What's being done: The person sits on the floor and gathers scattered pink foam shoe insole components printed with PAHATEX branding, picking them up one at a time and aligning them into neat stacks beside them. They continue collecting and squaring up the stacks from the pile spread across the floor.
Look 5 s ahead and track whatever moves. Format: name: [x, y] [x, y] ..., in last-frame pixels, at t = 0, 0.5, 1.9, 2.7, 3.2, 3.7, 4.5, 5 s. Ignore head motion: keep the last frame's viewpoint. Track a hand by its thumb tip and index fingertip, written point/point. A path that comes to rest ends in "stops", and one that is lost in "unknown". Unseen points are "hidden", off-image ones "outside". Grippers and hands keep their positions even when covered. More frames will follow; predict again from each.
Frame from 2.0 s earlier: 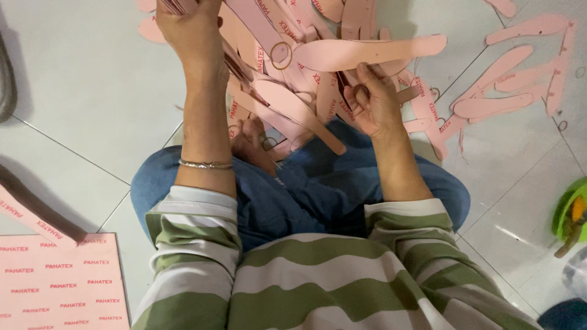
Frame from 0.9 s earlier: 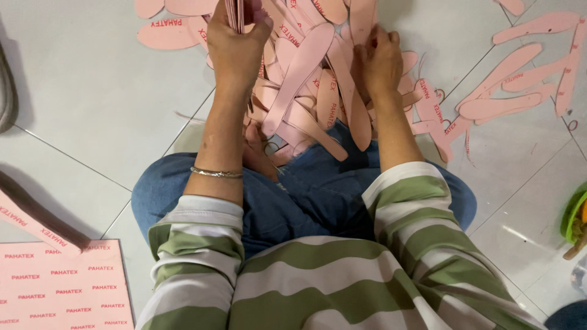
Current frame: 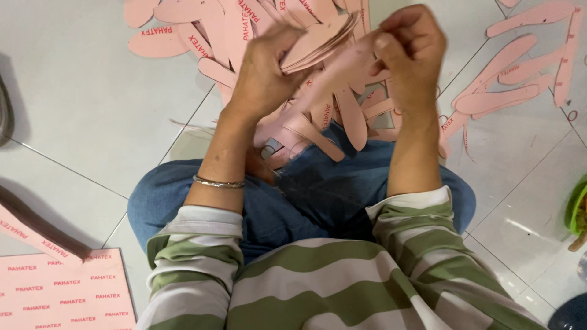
stack of pink foam insoles: [316, 44] [272, 27] [215, 15] [219, 13] [290, 39] [278, 29] [299, 30] [324, 38]
pink foam insole: [328, 81] [295, 61] [259, 39] [266, 44] [320, 77] [312, 75] hidden hidden
pink foam insole: hidden hidden hidden [474, 47] [345, 111] [331, 26] [343, 32] [344, 42]
left hand: [321, 68]/[314, 37] [287, 43]/[279, 39] [247, 29]/[242, 30] [254, 35]/[246, 35] [315, 58]/[309, 54] [304, 42]/[300, 41] [322, 49]/[319, 47] [333, 57]/[328, 52]
right hand: [382, 33]/[389, 26] [367, 47]/[361, 36] [457, 42]/[481, 28] [481, 45]/[485, 39] [377, 77]/[372, 55] [356, 72]/[361, 65] [337, 79]/[327, 65] [333, 76]/[353, 46]

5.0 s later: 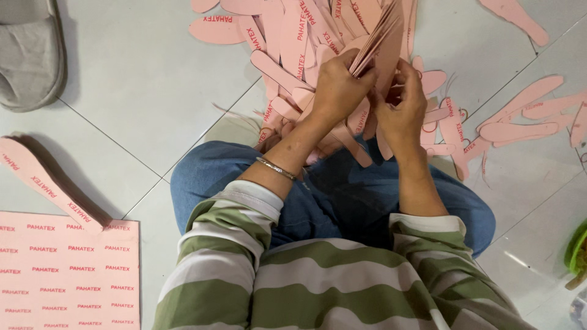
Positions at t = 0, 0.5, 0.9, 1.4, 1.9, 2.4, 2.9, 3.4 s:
stack of pink foam insoles: [369, 50] [360, 29] [176, 11] [178, 13] [302, 4] [330, 12] [239, 6] [266, 27]
pink foam insole: [387, 57] [383, 38] [373, 38] [360, 38] [344, 38] hidden hidden hidden
pink foam insole: hidden hidden [270, 14] [342, 11] [391, 46] [376, 16] [314, 23] hidden
left hand: [375, 69]/[369, 64] [373, 47]/[365, 37] outside/[191, 4] outside/[191, 7] [328, 2]/[321, 6] [357, 22]/[351, 19] outside/[259, 6] outside/[240, 20]
right hand: [370, 88]/[394, 62] [373, 72]/[387, 38] [256, 23]/outside [349, 1]/[348, 3] [399, 35]/[369, 13] [374, 30]/[364, 31] [330, 92]/[338, 44] [348, 93]/[362, 63]

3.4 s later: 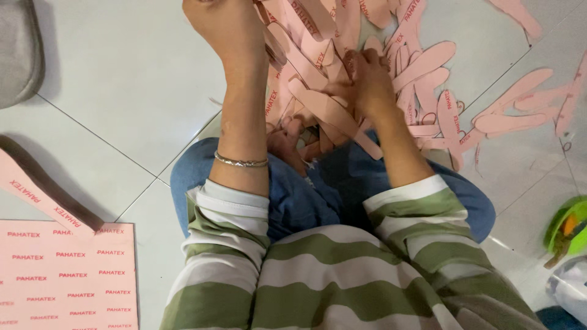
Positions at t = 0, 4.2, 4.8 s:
stack of pink foam insoles: [261, 14] [258, 45] [299, 22]
pink foam insole: hidden [423, 74] [387, 69]
left hand: outside/[233, 6] outside/[237, 7] [329, 14]/[322, 19]
right hand: [342, 83]/[356, 52] [441, 78]/[471, 38] [388, 96]/[396, 104]

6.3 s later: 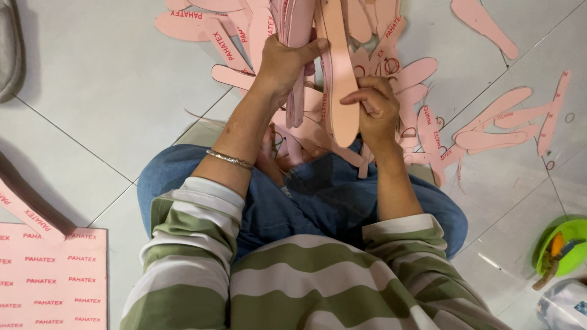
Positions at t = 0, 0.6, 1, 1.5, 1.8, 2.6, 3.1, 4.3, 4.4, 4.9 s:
stack of pink foam insoles: [296, 37] [285, 31] [286, 33] [293, 36] [305, 39] [280, 43] [336, 124] [328, 72] [322, 70] [307, 63]
pink foam insole: [340, 69] [321, 60] [321, 61] [327, 59] [336, 57] [335, 94] [328, 65] hidden hidden hidden
left hand: [326, 43]/[319, 45] [309, 39]/[304, 41] [310, 39]/[307, 42] [317, 38]/[313, 41] [331, 47]/[326, 50] [297, 20]/[293, 30] [366, 92]/[364, 125] [352, 79]/[341, 53] [347, 72]/[336, 54] [337, 60]/[321, 46]
right hand: [347, 99]/[346, 97] [333, 99]/[324, 83] [331, 100]/[339, 66] [332, 96]/[338, 73] [339, 94]/[345, 74] [351, 106]/[348, 90] [369, 117]/[357, 114] [324, 108]/[332, 91] [321, 107]/[329, 102] [308, 110]/[319, 98]

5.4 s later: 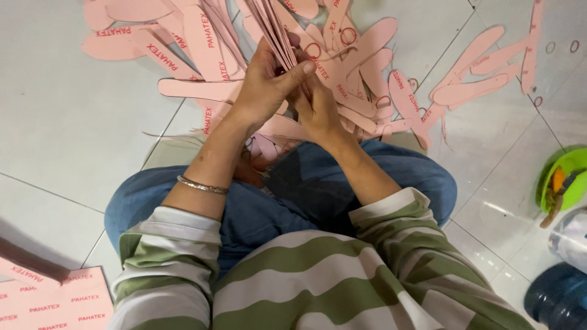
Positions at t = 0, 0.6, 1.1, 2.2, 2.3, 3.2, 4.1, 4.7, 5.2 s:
stack of pink foam insoles: [281, 48] [256, 64] [279, 28] [290, 32] [306, 35] [306, 49] [305, 44] [316, 54] [328, 49]
left hand: [309, 66]/[297, 42] [264, 30]/[254, 32] [315, 48]/[294, 43] [299, 44]/[315, 34] [315, 60]/[320, 54] [304, 58]/[310, 52] [305, 56]/[303, 47] [297, 50]/[309, 51] [283, 46]/[300, 39]
right hand: [290, 87]/[291, 68] [299, 86]/[275, 92] [302, 85]/[304, 71] [330, 53]/[336, 43] [333, 54]/[340, 32] [340, 52]/[337, 38] [337, 59]/[334, 42] [354, 49]/[347, 37] [357, 48]/[348, 29]

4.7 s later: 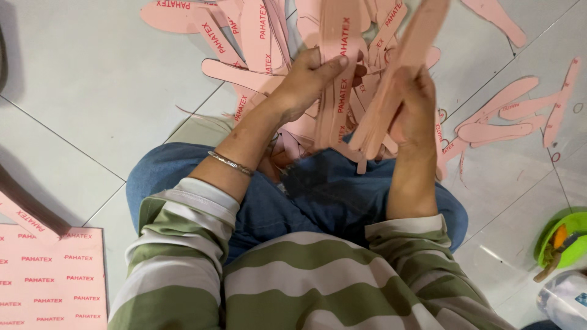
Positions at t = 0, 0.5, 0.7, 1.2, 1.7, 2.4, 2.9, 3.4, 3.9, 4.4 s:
stack of pink foam insoles: [362, 66] [375, 64] [371, 66] [394, 70] [382, 67] [373, 67] [360, 66] [356, 63] [375, 71] [346, 64]
left hand: [345, 59]/[355, 62] [334, 53]/[351, 49] [341, 54]/[350, 50] [326, 41]/[350, 35] [333, 39]/[339, 33] [324, 23]/[336, 26] [359, 72]/[354, 53] [347, 65]/[341, 48] [328, 49]/[330, 25] [345, 63]/[330, 47]
right hand: [401, 69]/[396, 56] [404, 68]/[398, 49] [387, 75]/[387, 55] [418, 62]/[413, 56] [393, 72]/[386, 53] [388, 72]/[378, 55] [376, 76]/[374, 53] [378, 73]/[374, 60] [396, 68]/[388, 55] [368, 77]/[365, 68]

